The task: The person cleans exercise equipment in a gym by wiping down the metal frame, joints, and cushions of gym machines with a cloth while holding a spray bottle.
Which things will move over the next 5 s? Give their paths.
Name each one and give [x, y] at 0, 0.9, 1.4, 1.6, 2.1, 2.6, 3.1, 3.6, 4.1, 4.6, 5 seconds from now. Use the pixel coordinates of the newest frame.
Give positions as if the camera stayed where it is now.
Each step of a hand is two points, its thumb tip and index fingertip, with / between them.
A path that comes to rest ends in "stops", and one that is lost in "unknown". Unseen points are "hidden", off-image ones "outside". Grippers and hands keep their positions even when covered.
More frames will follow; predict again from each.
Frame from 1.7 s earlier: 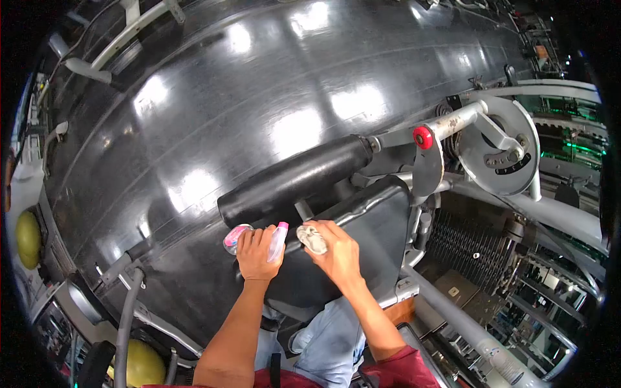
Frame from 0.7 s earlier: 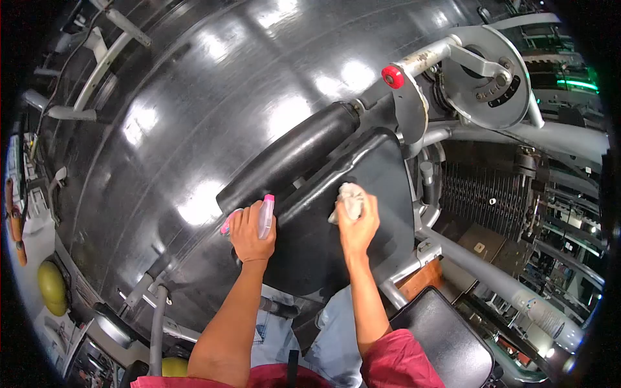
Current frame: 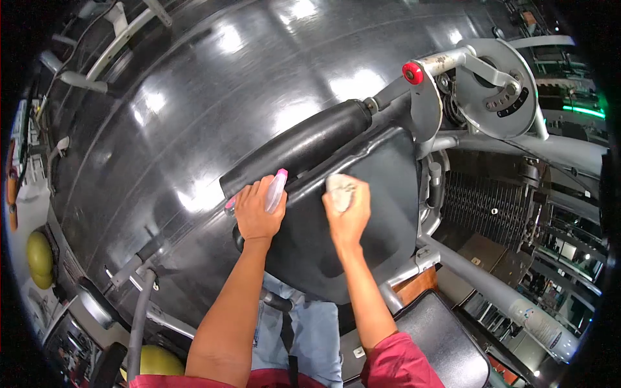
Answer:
clear spray bottle with pink nozzle: [262, 197] [229, 214] stops
crumpled off-white cloth: [340, 192] [363, 201] [346, 188] [311, 210] [322, 172] [314, 160] [278, 191] [285, 237] [311, 214] [322, 207] [306, 224]
left hand: [282, 190]/[273, 177] [238, 198]/[229, 191] stops
right hand: [328, 193]/[346, 179] [362, 194]/[378, 178] [330, 192]/[353, 180] [307, 219]/[317, 201] [320, 180]/[321, 159] [310, 170]/[312, 150] [286, 196]/[280, 174] [286, 242]/[287, 228] [301, 219]/[312, 208] [311, 215]/[321, 201] [307, 230]/[309, 217]

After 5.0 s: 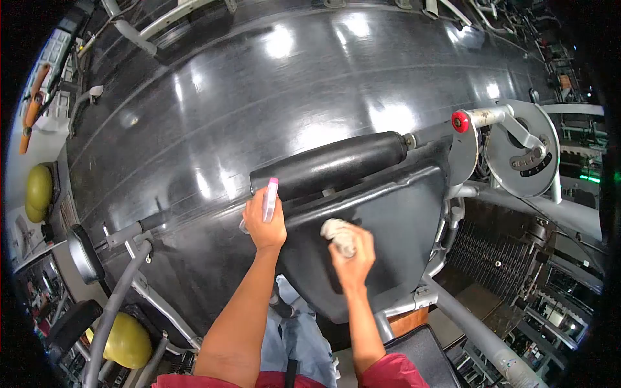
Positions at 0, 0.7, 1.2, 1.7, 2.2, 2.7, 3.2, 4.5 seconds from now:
clear spray bottle with pink nozzle: [264, 207] [262, 212] [238, 249] [257, 269] [252, 270] stops
crumpled off-white cloth: [339, 236] [335, 225] [317, 204] [312, 193] [312, 219] [303, 246] [281, 253] [266, 208]
left hand: [276, 196]/[271, 188] [280, 196]/[274, 188] [253, 240]/[247, 232] [273, 263]/[266, 256] [264, 263]/[255, 253] [259, 260]/[250, 252] [263, 265]/[247, 252] [264, 264]/[250, 252]
right hand: [337, 241]/[344, 229] [331, 230]/[337, 215] [313, 208]/[321, 194] [302, 201]/[315, 185] [309, 229]/[310, 211] [308, 251]/[299, 242] [289, 256]/[275, 248] [261, 217]/[268, 207]

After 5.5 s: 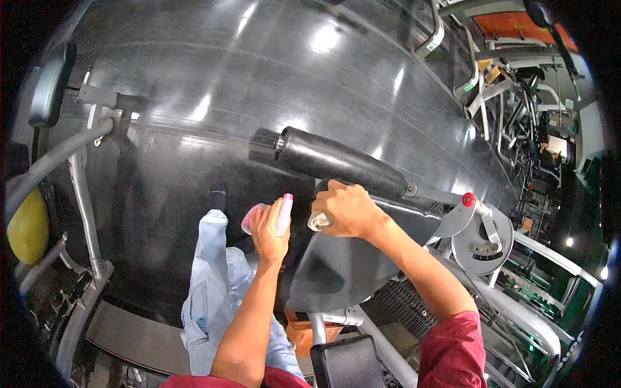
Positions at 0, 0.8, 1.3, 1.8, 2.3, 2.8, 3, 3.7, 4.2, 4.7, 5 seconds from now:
clear spray bottle with pink nozzle: [271, 218] [271, 217] [274, 218] [277, 217] [283, 218] [323, 236] [321, 230] [335, 220] [339, 222] stops
crumpled off-white cloth: [319, 220] [334, 207] [357, 224] [339, 231] [336, 245] [318, 295] [316, 295] [374, 226] [383, 235] [376, 236] [370, 230]
left hand: [288, 213]/[282, 196] [286, 210]/[280, 196] [287, 210]/[284, 197] [291, 211]/[289, 197] [298, 212]/[298, 200] [366, 235]/[343, 231] [367, 227]/[342, 227] [375, 188]/[360, 201] [372, 187]/[359, 206] [375, 191]/[364, 207] [381, 198]/[363, 214]
right hand: [322, 219]/[324, 206] [338, 216]/[334, 202] [354, 232]/[358, 219] [337, 238]/[343, 227] [331, 249]/[341, 239] [324, 290]/[322, 283] [322, 291]/[322, 283] [365, 228]/[380, 224] [376, 236]/[388, 233] [372, 238]/[381, 237] [367, 232]/[378, 232]

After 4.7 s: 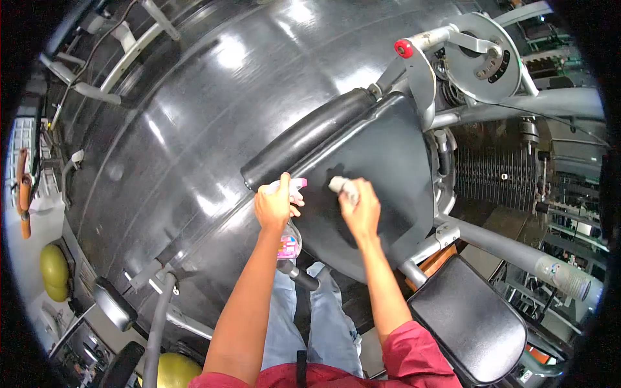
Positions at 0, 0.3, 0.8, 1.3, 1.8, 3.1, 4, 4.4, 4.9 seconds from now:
clear spray bottle with pink nozzle: [288, 220] [289, 221] [300, 205] [304, 205] [306, 203] [308, 205] [344, 177] stops
crumpled off-white cloth: [343, 188] [330, 191] [376, 166] [372, 151] [366, 163] [385, 145] [410, 139] [392, 151] [404, 153]
left hand: [285, 171]/[299, 187] [296, 170]/[304, 192] [325, 163]/[325, 187] [322, 162]/[319, 186] [322, 161]/[324, 187] [321, 162]/[322, 182] [373, 143]/[366, 168] stops
right hand: [341, 194]/[349, 184] [330, 195]/[339, 185] [375, 160]/[381, 155] [370, 158]/[374, 146] [368, 167]/[370, 155] [382, 148]/[386, 141] [408, 142]/[413, 132] [392, 159]/[394, 145] [402, 152]/[407, 144]

